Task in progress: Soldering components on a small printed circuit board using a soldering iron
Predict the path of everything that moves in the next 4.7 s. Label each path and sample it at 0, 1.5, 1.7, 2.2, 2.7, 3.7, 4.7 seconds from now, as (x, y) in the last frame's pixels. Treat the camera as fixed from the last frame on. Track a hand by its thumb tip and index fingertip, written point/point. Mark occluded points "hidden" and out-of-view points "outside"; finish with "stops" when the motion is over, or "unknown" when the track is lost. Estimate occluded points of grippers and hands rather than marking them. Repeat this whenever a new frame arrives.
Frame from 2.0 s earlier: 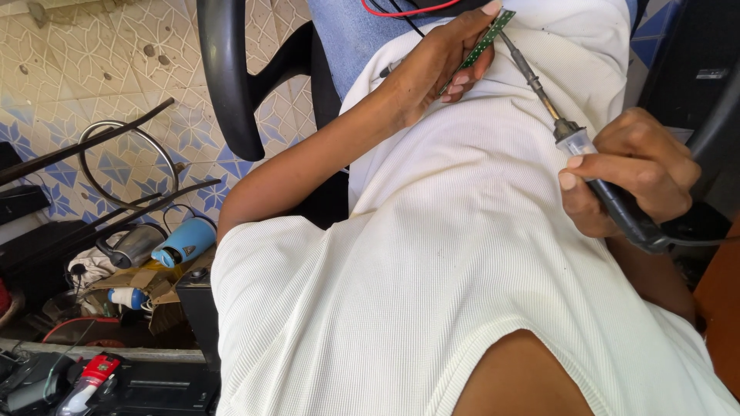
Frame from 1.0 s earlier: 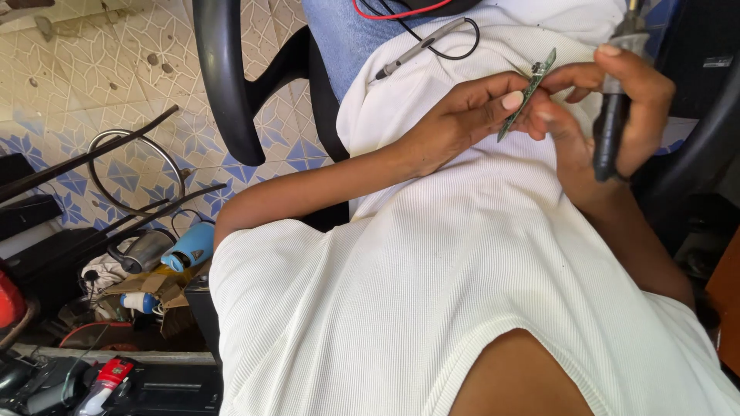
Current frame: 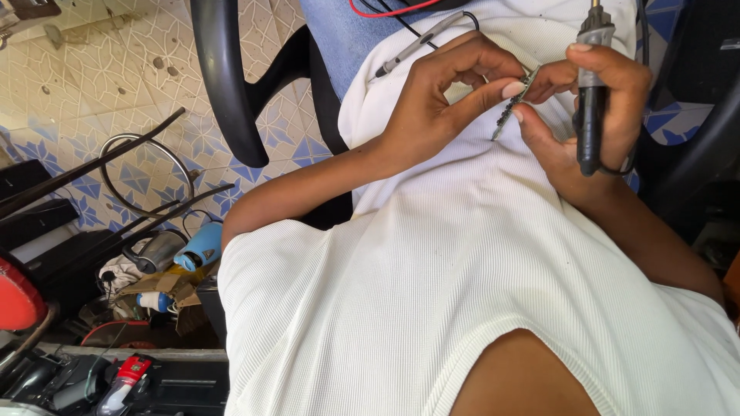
small green circuit board: (513, 103) (508, 86) (510, 98) (506, 90) (499, 86) (497, 98) (498, 102)
grey and black soldering iron: (594, 37) (698, 119) (716, 121) (723, 115) (681, 143) (635, 152) (632, 154)
left hand: (517, 88)/(519, 83) (499, 64)/(508, 67) (509, 85)/(532, 93) (491, 66)/(523, 109) (489, 64)/(527, 94) (490, 90)/(541, 122) (491, 93)/(544, 121)
right hand: (517, 108)/(577, 59) (725, 168)/(699, 137) (735, 172)/(711, 139) outside/(709, 178) (723, 181)/(686, 162) (699, 174)/(649, 165) (702, 169)/(647, 159)

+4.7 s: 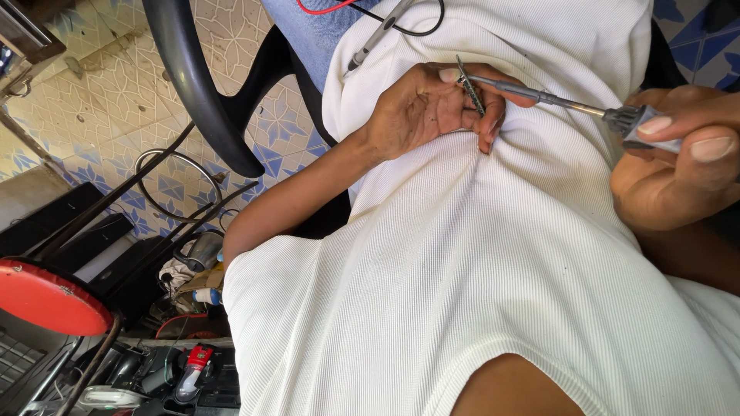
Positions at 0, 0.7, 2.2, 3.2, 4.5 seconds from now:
small green circuit board: (469, 87) (474, 75) (465, 115) stops
grey and black soldering iron: (638, 125) (675, 107) (635, 143) (642, 138) (642, 139)
left hand: (456, 81)/(528, 99) (453, 74)/(499, 113) (468, 125)/(516, 92) (462, 116)/(514, 96) (455, 122)/(513, 97)
right hand: (724, 140)/(660, 128) outside/(692, 124) (724, 151)/(663, 154) (728, 162)/(667, 148) (731, 180)/(667, 150)

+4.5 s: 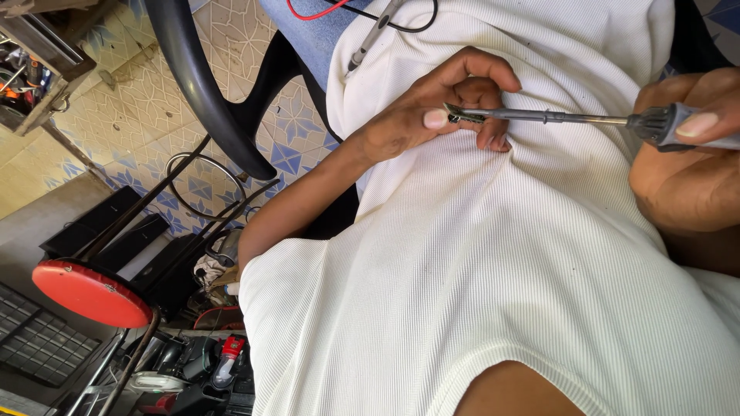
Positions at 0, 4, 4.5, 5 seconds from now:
grey and black soldering iron: (664, 126) hidden outside outside
left hand: (444, 122)/(510, 90) (406, 96)/(406, 97) unknown

